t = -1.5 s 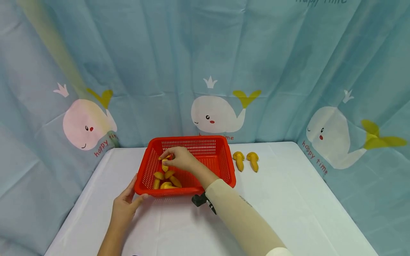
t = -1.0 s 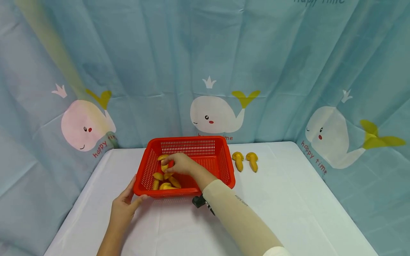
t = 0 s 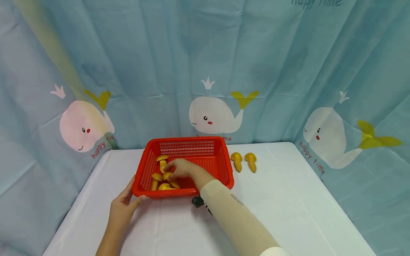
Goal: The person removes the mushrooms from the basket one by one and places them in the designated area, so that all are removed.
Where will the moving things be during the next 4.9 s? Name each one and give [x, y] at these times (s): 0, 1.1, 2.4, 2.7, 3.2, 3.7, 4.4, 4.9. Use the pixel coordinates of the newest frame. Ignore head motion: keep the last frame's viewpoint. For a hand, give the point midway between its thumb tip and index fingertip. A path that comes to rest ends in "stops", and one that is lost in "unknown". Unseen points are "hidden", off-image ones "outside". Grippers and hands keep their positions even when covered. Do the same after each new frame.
yellow toy mushroom: [170, 179] [167, 170] [186, 160] [196, 159] [214, 157] [227, 155] [246, 154] [257, 153]
right hand: [161, 177] [157, 168] [178, 158] [190, 157] [209, 154] [222, 153] [242, 151] [253, 150]

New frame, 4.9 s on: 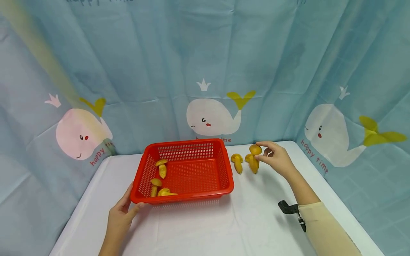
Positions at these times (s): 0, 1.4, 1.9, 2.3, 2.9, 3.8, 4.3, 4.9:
yellow toy mushroom: [256, 154] [267, 156] [267, 158] [266, 160] [266, 161] stops
right hand: [252, 151] [265, 153] [264, 155] stops

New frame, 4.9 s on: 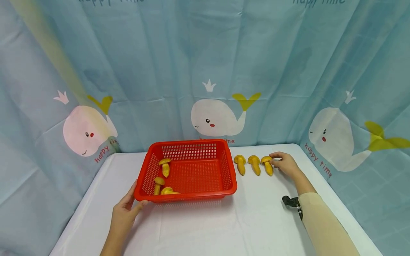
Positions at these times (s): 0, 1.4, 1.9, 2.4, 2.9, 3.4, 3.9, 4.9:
right hand: [267, 159] [237, 153] [215, 155] [190, 160] [170, 166] [155, 173] [153, 180] [156, 191]

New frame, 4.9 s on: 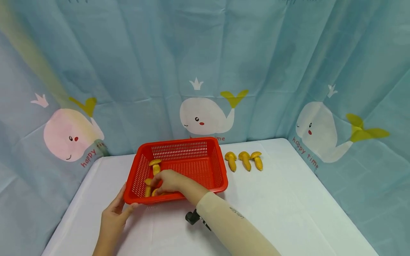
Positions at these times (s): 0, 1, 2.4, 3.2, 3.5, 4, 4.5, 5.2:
yellow toy mushroom: hidden [157, 192] [156, 184] [172, 178] [180, 177] [192, 178] [202, 179] [210, 175]
right hand: [147, 193] [150, 193] [146, 178] [165, 168] [174, 168] [188, 169] [199, 170] [207, 166]

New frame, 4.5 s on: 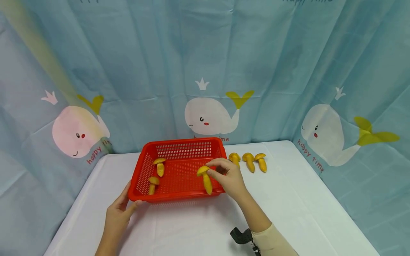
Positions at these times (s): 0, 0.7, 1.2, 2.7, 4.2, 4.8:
yellow toy mushroom: [206, 178] [214, 175] [223, 170] [239, 173] [241, 179] [240, 179]
right hand: [203, 169] [211, 166] [221, 161] [236, 166] [237, 172] [237, 172]

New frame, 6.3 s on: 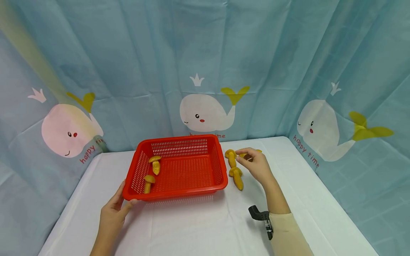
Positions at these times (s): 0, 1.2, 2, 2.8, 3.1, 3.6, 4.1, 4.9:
right hand: [233, 156] [195, 167] [151, 164] [138, 167] [138, 174] [139, 177] [143, 181] [142, 181]

